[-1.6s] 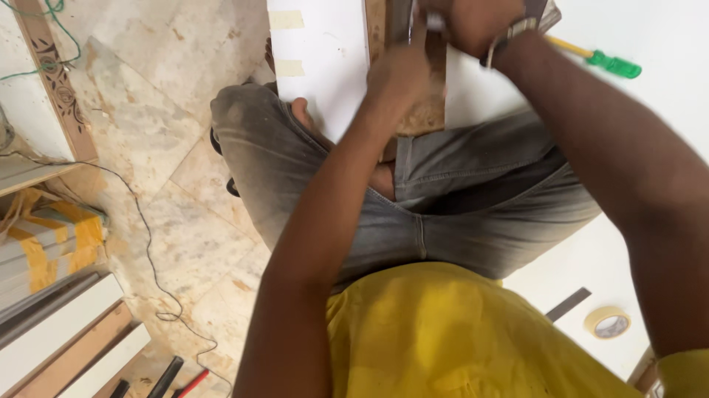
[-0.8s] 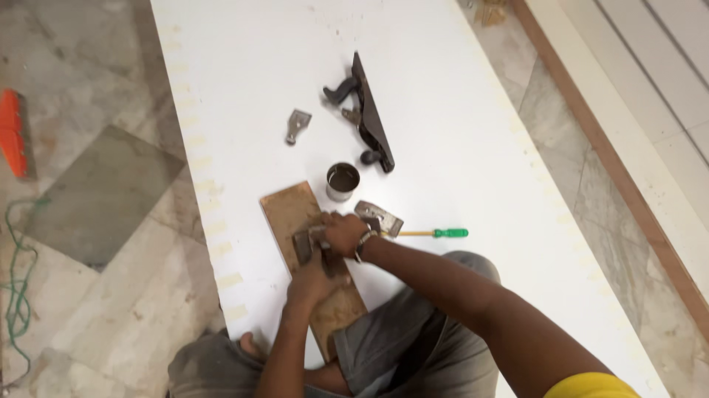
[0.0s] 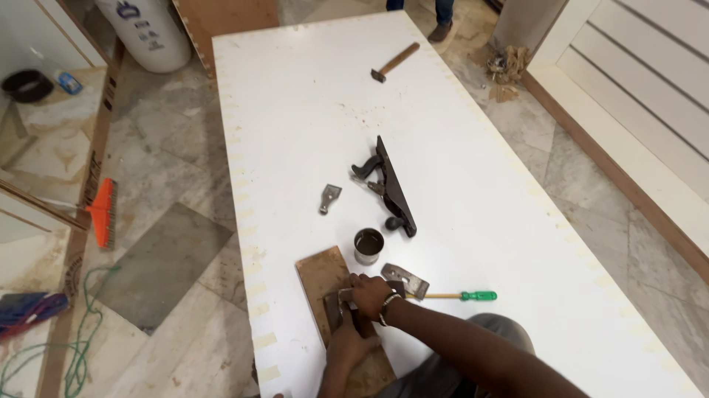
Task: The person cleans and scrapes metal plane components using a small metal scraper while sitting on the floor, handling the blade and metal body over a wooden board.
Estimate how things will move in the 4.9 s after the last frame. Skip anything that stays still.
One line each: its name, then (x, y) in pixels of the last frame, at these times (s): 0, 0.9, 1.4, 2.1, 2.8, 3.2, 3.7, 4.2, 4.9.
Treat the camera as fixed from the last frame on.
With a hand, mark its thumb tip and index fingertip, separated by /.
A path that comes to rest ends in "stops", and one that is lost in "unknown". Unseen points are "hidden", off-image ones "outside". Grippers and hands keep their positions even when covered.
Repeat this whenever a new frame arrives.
slotted steel plane blade: (370, 292) (372, 291) (367, 293) (380, 312) (374, 298) (371, 297) (371, 294) (374, 313) (376, 287)
left hand: (378, 346)/(346, 309) (374, 348)/(345, 310) (371, 346)/(340, 306) (382, 368)/(362, 326) (372, 351)/(348, 313) (370, 350)/(344, 309) (371, 355)/(345, 312) (370, 357)/(346, 318) (372, 348)/(345, 304)
right hand: (358, 313)/(345, 304) (357, 322)/(348, 311) (356, 314)/(343, 304) (368, 334)/(353, 324) (363, 323)/(350, 312) (358, 317)/(350, 309) (358, 320)/(348, 308) (358, 326)/(348, 318) (364, 309)/(352, 301)

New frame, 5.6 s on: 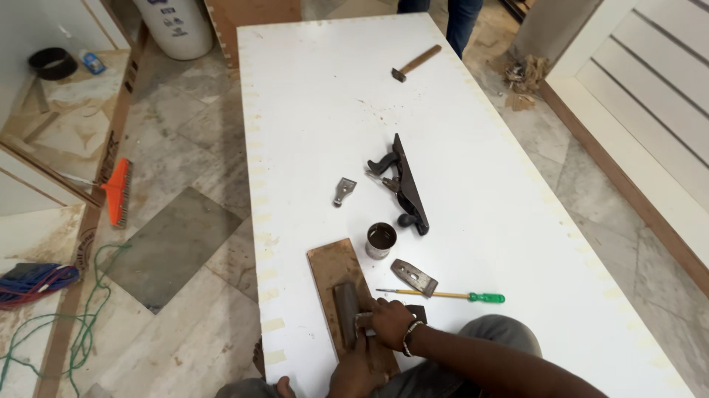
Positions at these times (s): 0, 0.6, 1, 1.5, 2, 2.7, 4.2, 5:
left hand: (384, 359)/(369, 323) (383, 371)/(359, 323) (378, 373)/(360, 326) (382, 366)/(357, 324) (380, 360)/(354, 319) (384, 377)/(370, 337) (386, 369)/(356, 327) (392, 381)/(359, 331)

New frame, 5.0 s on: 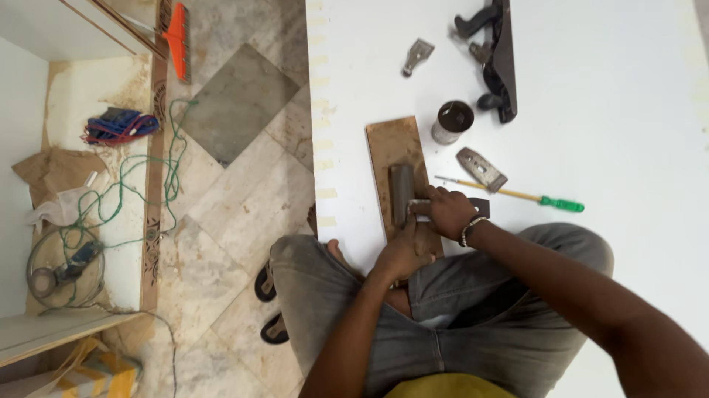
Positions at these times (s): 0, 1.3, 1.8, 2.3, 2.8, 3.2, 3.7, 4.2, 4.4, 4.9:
slotted steel plane blade: (448, 208) (425, 224) (422, 236) (423, 243) (422, 244) (426, 229) (426, 242) (424, 240) stops
left hand: (436, 254)/(409, 206) (387, 235)/(383, 233) (406, 234)/(400, 215) (409, 233)/(407, 218) (409, 235)/(405, 216) (386, 229)/(388, 213) (374, 232)/(375, 214) (377, 230)/(382, 215) (379, 230)/(385, 215) (385, 232)/(387, 215)
right hand: (424, 220)/(411, 207) (426, 210)/(412, 215) (419, 225)/(409, 229) (415, 233)/(408, 239) (414, 234)/(408, 240) (426, 214)/(414, 222) (419, 230)/(413, 237) (413, 243)/(413, 242) stops

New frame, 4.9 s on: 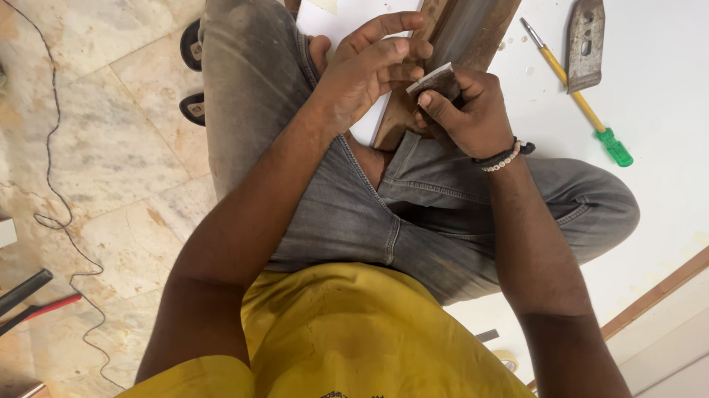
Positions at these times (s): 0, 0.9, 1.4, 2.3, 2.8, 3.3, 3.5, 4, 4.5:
left hand: (402, 47)/(420, 24) (409, 66)/(420, 25) (411, 63)/(419, 22) (410, 56)/(415, 27) (414, 63)/(424, 29) (412, 58)/(420, 26) (413, 62)/(419, 29) (415, 67)/(417, 12) (418, 69)/(407, 1)

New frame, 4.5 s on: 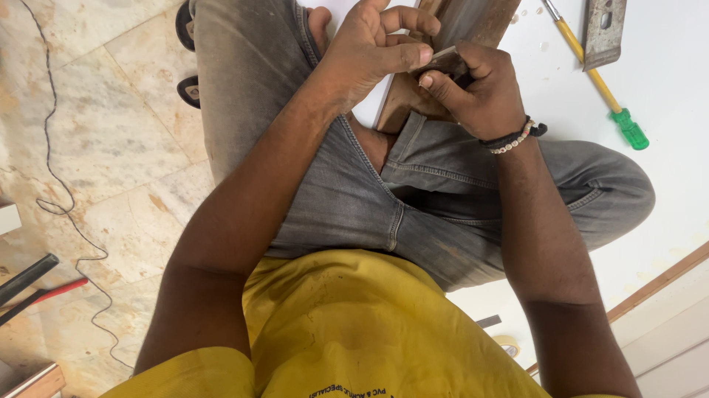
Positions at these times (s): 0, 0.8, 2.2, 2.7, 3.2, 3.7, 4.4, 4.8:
slotted steel plane blade: (443, 72) (446, 71) (503, 61) (473, 37) (577, 3) (551, 15) outside outside
grey sharpening stone: (464, 18) (464, 18) (464, 18) (464, 18) outside outside outside outside
left hand: (425, 49)/outside (424, 41)/outside (470, 104)/(457, 87) (448, 89)/(421, 85) (443, 65)/(421, 14) (462, 12)/outside (449, 30)/outside (431, 43)/outside
right hand: (420, 79)/(432, 74) (426, 76)/(438, 73) (538, 8)/outside (466, 34)/(463, 31) outside (555, 4)/outside outside outside

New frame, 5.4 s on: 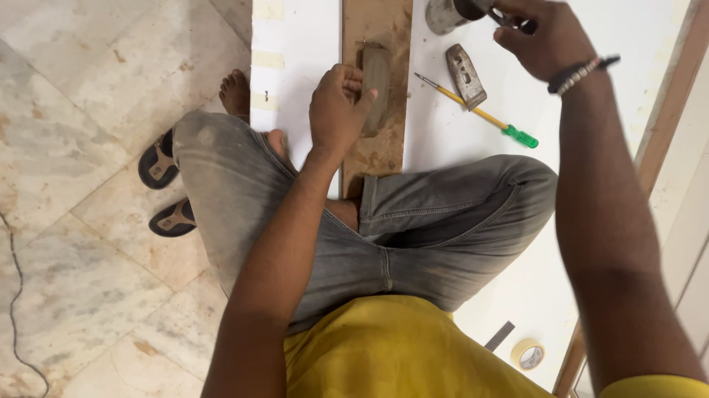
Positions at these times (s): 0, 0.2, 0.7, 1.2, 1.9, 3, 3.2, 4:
slotted steel plane blade: (496, 11) (478, 3) (466, 1) (456, 81) (430, 100) (427, 104) (429, 108) (434, 96)
left hand: (373, 95)/(358, 77) (363, 86)/(354, 73) (352, 69)/(345, 57) (345, 61)/(340, 56) (346, 60)/(336, 54) (387, 159)/(390, 107) (400, 165)/(389, 107) (413, 137)/(402, 72)
right hand: (497, 32)/(497, 7) (493, 22)/(497, 4) (486, 4)/outside (474, 72)/(451, 55) (455, 71)/(418, 86) (406, 122)/(396, 86) (405, 117)/(394, 88) (413, 92)/(411, 69)

